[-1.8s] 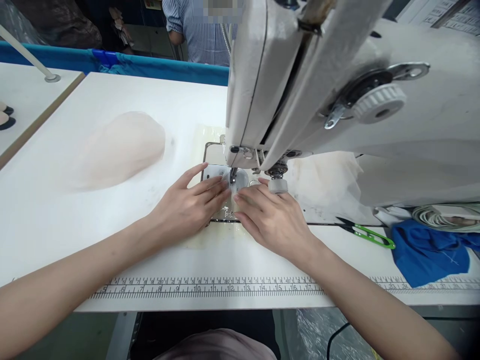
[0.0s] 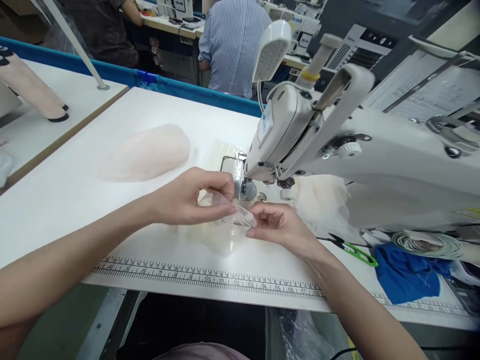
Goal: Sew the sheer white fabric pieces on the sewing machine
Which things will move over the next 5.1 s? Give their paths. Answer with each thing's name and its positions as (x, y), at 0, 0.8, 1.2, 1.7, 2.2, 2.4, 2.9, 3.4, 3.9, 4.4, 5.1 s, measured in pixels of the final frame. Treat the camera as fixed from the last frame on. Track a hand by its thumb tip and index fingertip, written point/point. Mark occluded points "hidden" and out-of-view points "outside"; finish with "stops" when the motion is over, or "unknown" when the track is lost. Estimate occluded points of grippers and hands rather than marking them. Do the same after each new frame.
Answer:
sheer white fabric piece: (227, 215) (151, 202) (158, 155) (154, 152) stops
sheer white fabric piece: hidden hidden hidden hidden (310, 192) (311, 201) (264, 248) (243, 250) (231, 236) (236, 233) (235, 232)
left hand: (237, 210)/(227, 212) (131, 153)/(140, 166) (158, 119)/(160, 123) (143, 120)/(150, 113) (210, 222)/(230, 213) (253, 246)/(270, 233) (258, 235)/(253, 253) (239, 218)/(235, 221) (238, 211)/(231, 211) (236, 208)/(237, 211) (237, 208)/(235, 209)
right hand: (244, 232)/(243, 219) (174, 182)/(163, 182) (182, 141)/(176, 124) (195, 173)/(187, 150) (329, 191)/(312, 185) (318, 192)/(303, 190) (279, 242)/(275, 242) (243, 227)/(236, 203) (242, 212)/(241, 213) (245, 211)/(245, 209) (245, 215)/(243, 207)

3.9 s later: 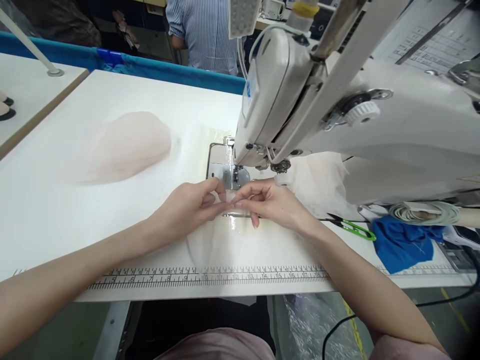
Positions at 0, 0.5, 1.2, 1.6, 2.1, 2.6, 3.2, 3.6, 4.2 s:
sheer white fabric piece: (223, 232) (228, 228) (228, 228) (229, 229) (233, 230) (234, 221) (240, 219) (239, 214) (238, 211)
left hand: (229, 204)/(222, 204) (226, 201)/(229, 203) (227, 201)/(226, 201) (227, 203)/(228, 204) (231, 211)/(235, 213) (229, 205)/(230, 190) (235, 209)/(241, 192) (233, 206)/(240, 189) (234, 205)/(242, 186)
right hand: (234, 204)/(233, 205) (237, 203)/(236, 200) (236, 208)/(233, 199) (241, 210)/(232, 202) (247, 215)/(242, 217) (239, 196)/(236, 201) (247, 193)/(243, 188) (249, 194)/(243, 188) (252, 192)/(243, 183)

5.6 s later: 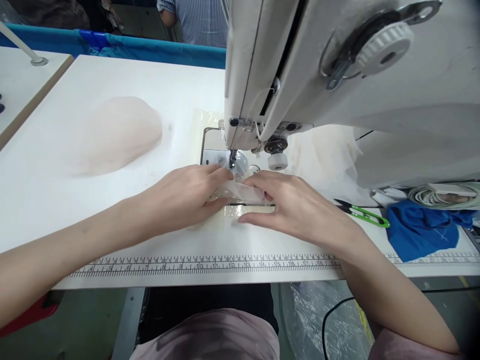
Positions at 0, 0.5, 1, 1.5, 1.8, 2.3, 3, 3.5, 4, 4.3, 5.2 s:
sheer white fabric piece: (236, 192) (236, 193) (234, 189) (234, 184) (232, 182) (242, 169) (234, 184) (234, 178) (233, 175) (233, 173) (230, 168)
left hand: (226, 191)/(226, 186) (231, 196)/(225, 204) (221, 207)/(235, 198) (223, 188)/(235, 180) (221, 182)/(229, 179) (235, 173)/(223, 187) (220, 195)/(233, 188) (222, 183)/(234, 175) (222, 180)/(234, 174) (221, 176)/(233, 171) (224, 174)/(229, 161)
right hand: (244, 204)/(244, 192) (250, 193)/(246, 200) (248, 200)/(243, 206) (248, 181)/(242, 187) (251, 180)/(239, 184) (247, 169)/(245, 171) (248, 188)/(239, 195) (247, 179)/(239, 183) (248, 180)/(237, 180) (247, 179)/(237, 179) (250, 174)/(237, 169)

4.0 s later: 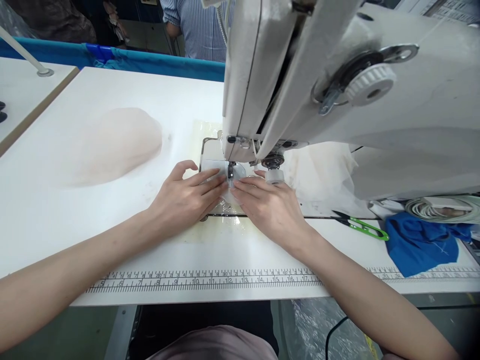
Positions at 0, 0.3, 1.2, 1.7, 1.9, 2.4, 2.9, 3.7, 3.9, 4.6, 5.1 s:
sheer white fabric piece: (231, 186) (231, 184) (228, 179) (225, 188) (226, 193) (234, 194) (233, 195) (229, 197) (231, 197) stops
left hand: (219, 192)/(232, 185) (219, 187)/(231, 182) (222, 185)/(227, 172) (216, 188)/(218, 185) (220, 192)/(228, 187) (231, 211)/(234, 184) (234, 212)/(233, 183) (224, 211)/(228, 198) (219, 205)/(231, 194) (217, 210)/(232, 198) (223, 201)/(231, 189)
right hand: (245, 192)/(235, 191) (245, 190)/(235, 190) (248, 185)/(235, 180) (246, 197)/(233, 206) (248, 194)/(234, 195) (248, 186)/(237, 178) (243, 185)/(237, 171) (230, 223)/(237, 194) (246, 200)/(240, 201) (247, 201)/(241, 210) (249, 195)/(239, 199)

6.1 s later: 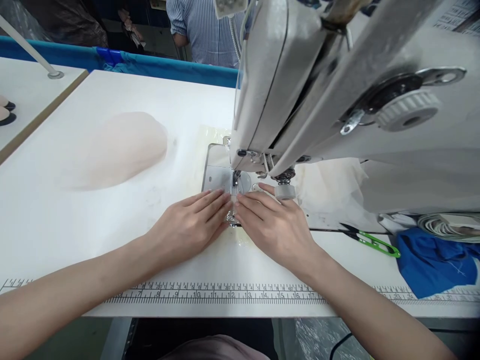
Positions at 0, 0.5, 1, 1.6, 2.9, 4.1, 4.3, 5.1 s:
sheer white fabric piece: (233, 200) (233, 195) (234, 191) (236, 180) (224, 226) (229, 235) stops
left hand: (228, 219)/(233, 202) (227, 214)/(233, 194) (230, 208)/(231, 186) (225, 196)/(225, 175) (223, 208)/(220, 220) (229, 220)/(229, 223) (224, 215)/(230, 220) (222, 210)/(225, 216)
right hand: (243, 208)/(237, 204) (240, 205)/(238, 198) (239, 200)/(238, 192) (252, 192)/(252, 192) (238, 221)/(229, 196) (229, 217)/(231, 220) (233, 214)/(233, 214) (236, 215)/(231, 210)

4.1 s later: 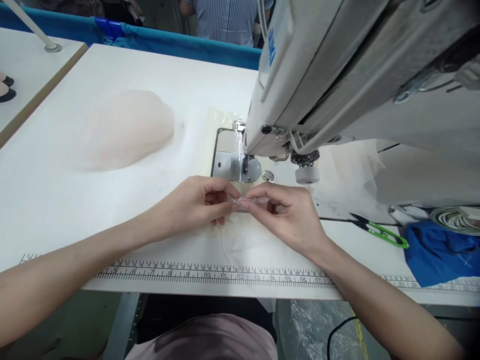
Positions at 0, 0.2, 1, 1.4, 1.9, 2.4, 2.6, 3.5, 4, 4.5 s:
sheer white fabric piece: (241, 220) (243, 221) (242, 218) (243, 220) (246, 213) (253, 209) (248, 204) (248, 196) (249, 194) (250, 198)
left hand: (241, 205)/(241, 208) (237, 200)/(242, 206) (235, 195)/(238, 201) (234, 197)/(236, 202) (236, 201)/(237, 199) (241, 210)/(247, 196) (240, 198)/(249, 186) (242, 197)/(249, 181) (242, 196)/(249, 180) (239, 199)/(252, 188)
right hand: (242, 203)/(243, 206) (246, 200)/(245, 200) (249, 200)/(244, 195) (251, 202)/(245, 202) (254, 197)/(249, 201) (260, 184)/(252, 183) (259, 188)/(252, 183) (257, 183)/(254, 173) (256, 181)/(254, 168) (265, 201)/(264, 206)

